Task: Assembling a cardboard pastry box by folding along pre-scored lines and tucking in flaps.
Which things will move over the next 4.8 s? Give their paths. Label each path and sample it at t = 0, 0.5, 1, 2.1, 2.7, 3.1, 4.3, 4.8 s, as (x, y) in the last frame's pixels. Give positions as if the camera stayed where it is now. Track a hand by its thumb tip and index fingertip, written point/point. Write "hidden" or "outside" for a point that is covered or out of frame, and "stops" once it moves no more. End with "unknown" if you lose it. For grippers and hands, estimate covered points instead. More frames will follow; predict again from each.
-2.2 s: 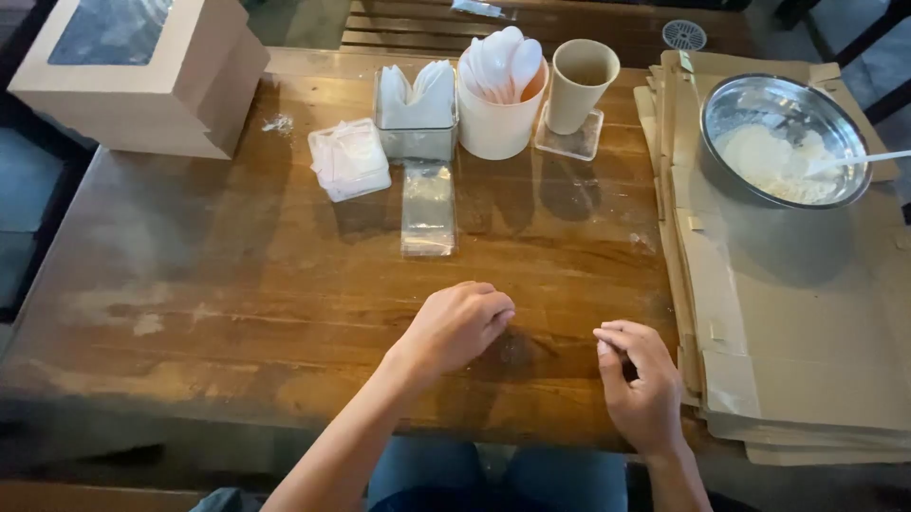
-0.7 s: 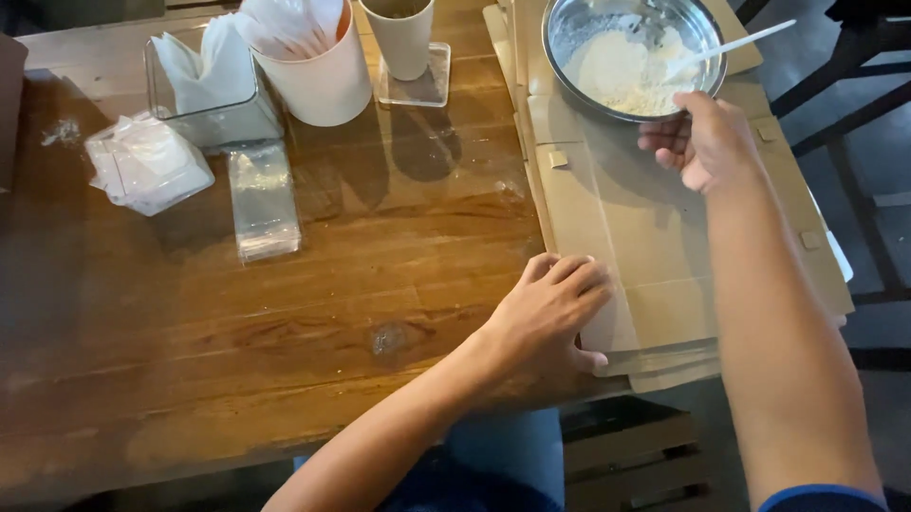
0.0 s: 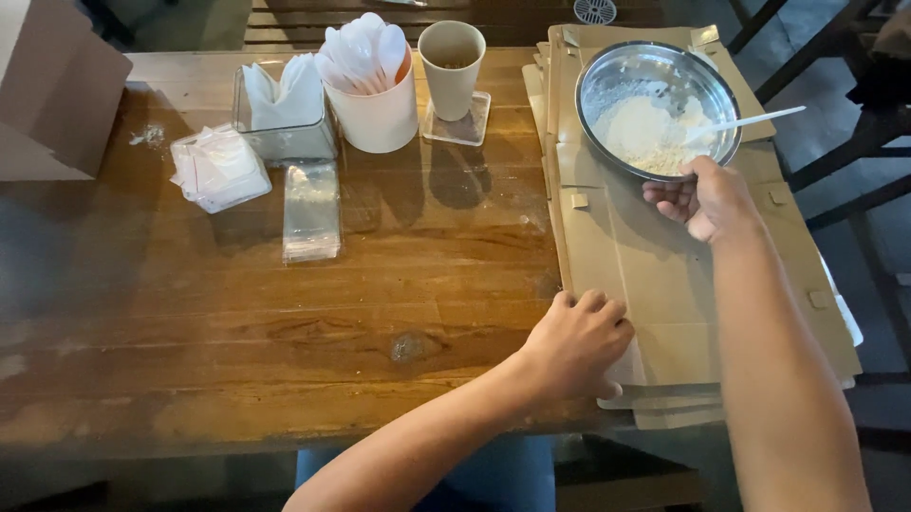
steel bowl of flour with white spoon: (658, 111) (669, 127) (817, 86) outside (680, 201) (698, 196) (672, 170) (672, 170)
flat cardboard pastry box blank with window: (676, 220) (685, 216) (681, 189) (751, 81) (700, 21) (460, 351) hidden hidden
left hand: (612, 394)/(617, 331) (603, 341)/(618, 326) (594, 297)/(612, 285) (590, 20)/(579, 44) outside (115, 494)/(215, 402) unknown
right hand: (684, 172)/(665, 166) (704, 185)/(693, 178) (867, 157)/(841, 166) outside (720, 258)/(701, 257) (720, 252)/(700, 249) (565, 383)/(563, 355) (681, 414)/(671, 386)

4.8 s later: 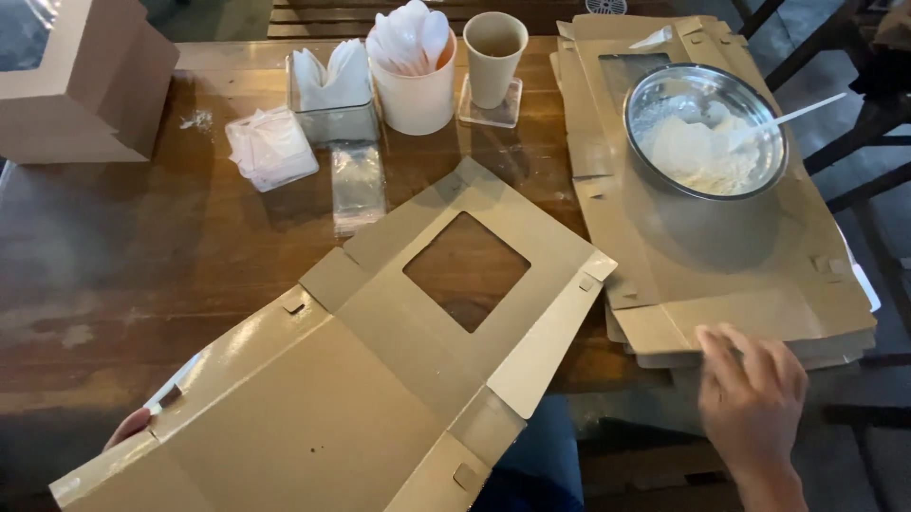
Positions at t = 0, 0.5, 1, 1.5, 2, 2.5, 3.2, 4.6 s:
flat cardboard pastry box blank with window: hidden (386, 372) (389, 358) (332, 251) (417, 285) (420, 277) (424, 281) (418, 277)
right hand: (712, 360)/(702, 335) (514, 410)/(501, 409) (542, 370)/(541, 374) (386, 112)/(390, 121) (363, 175)/(386, 180) (575, 260)/(576, 208) (607, 315)/(641, 272) (528, 366)/(558, 316)

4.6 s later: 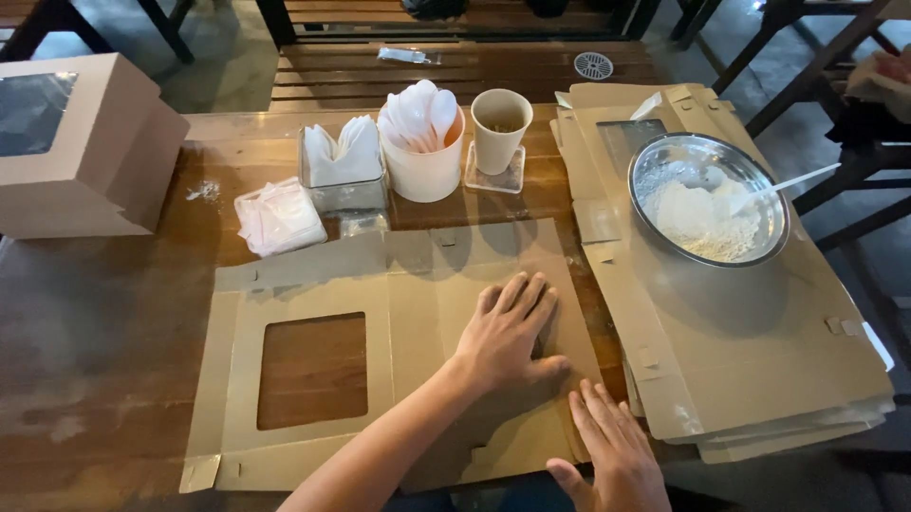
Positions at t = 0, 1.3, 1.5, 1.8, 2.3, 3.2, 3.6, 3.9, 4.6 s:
right hand: (545, 451)/(572, 391) (563, 280)/(561, 254) (566, 296)/(566, 272) (583, 364)/(581, 333) (597, 437)/(601, 409) (573, 285)/(560, 261) (584, 318)/(569, 287) (603, 399)/(588, 356) (584, 317)/(568, 293)

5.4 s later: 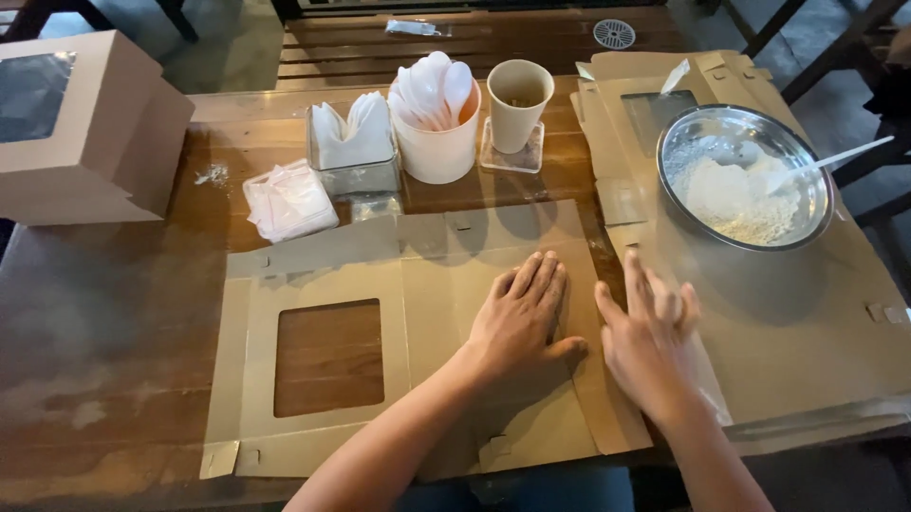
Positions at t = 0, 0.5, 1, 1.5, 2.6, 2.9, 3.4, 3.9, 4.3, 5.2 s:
left hand: (581, 349)/(562, 270) (587, 342)/(564, 267) (594, 358)/(569, 273) (590, 353)/(566, 271) (589, 360)/(568, 273) (588, 351)/(568, 270) (586, 348)/(565, 269) (585, 353)/(564, 271) (588, 353)/(567, 272) (564, 328)/(549, 271)
right hand: (617, 329)/(599, 291) (636, 435)/(620, 388) (602, 287)/(588, 264) (612, 294)/(592, 264) (586, 270)/(588, 255) (582, 253)/(586, 236) (618, 407)/(615, 372) (602, 331)/(600, 309) (581, 263)/(583, 245) (574, 307)/(613, 309)

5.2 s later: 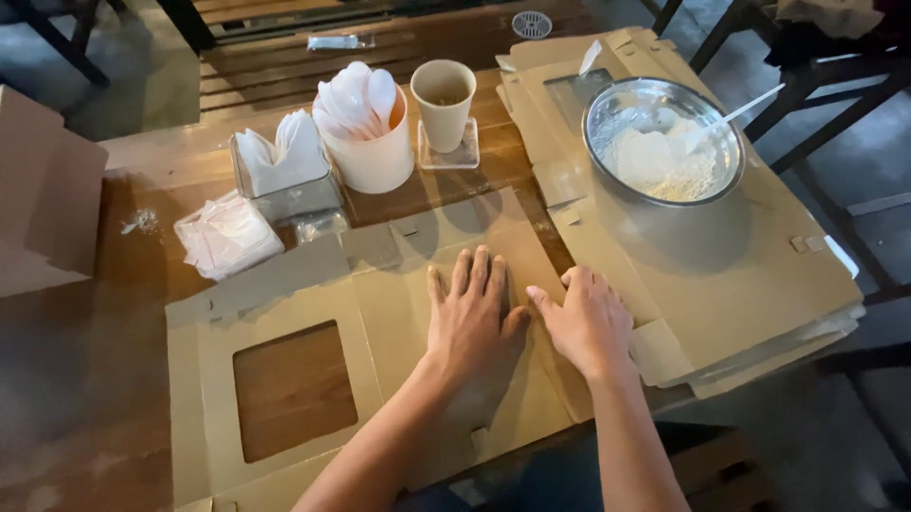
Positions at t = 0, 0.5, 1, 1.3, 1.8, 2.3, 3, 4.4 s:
flat cardboard pastry box blank with window: (396, 344) (422, 346) (484, 336) (483, 333) (477, 335) (473, 337) (475, 335) (425, 362)
left hand: (524, 312)/(500, 260) (505, 310)/(481, 260) (490, 321)/(478, 275) (500, 312)/(488, 268) (536, 345)/(548, 277) (512, 302)/(511, 285) (431, 270)/(425, 267) (394, 261)/(381, 266)
right hand: (530, 290)/(567, 285) (576, 290)/(592, 284) (626, 259)/(649, 270) (607, 262)/(631, 268) (598, 260)/(616, 266) (603, 258)/(616, 258) (554, 279)/(545, 222) (460, 371)/(477, 309)

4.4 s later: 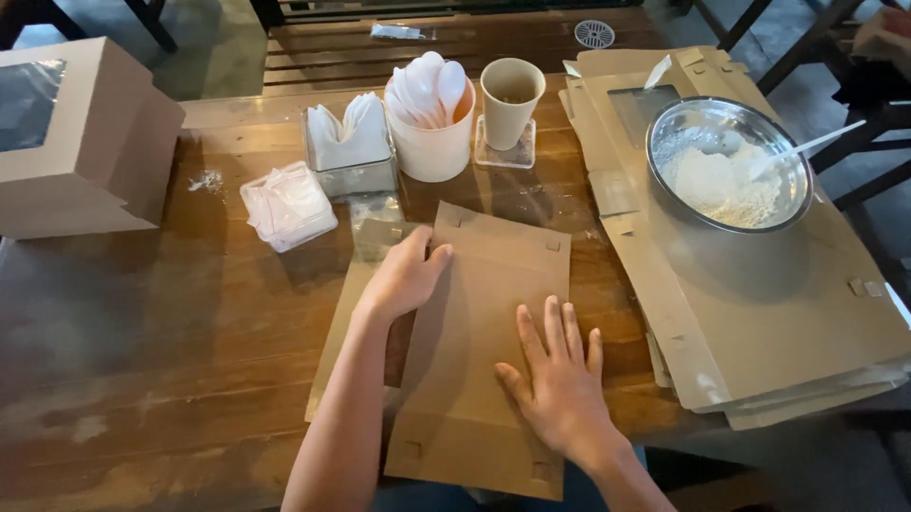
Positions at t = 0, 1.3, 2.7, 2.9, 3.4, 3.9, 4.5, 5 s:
flat cardboard pastry box blank with window: (463, 348) (484, 348) (482, 340) stops
left hand: (444, 246)/(429, 250) (540, 350)/(528, 286) (540, 318)/(523, 257) (540, 317)/(524, 255) (536, 329)/(523, 259) (525, 314)/(519, 259) stops
right hand: (497, 362)/(519, 305) (541, 257)/(545, 228) (575, 437)/(578, 363) (569, 412)/(579, 353) (567, 366)/(574, 321) (558, 309)/(559, 280) (551, 269)/(556, 242) (563, 325)/(567, 296)

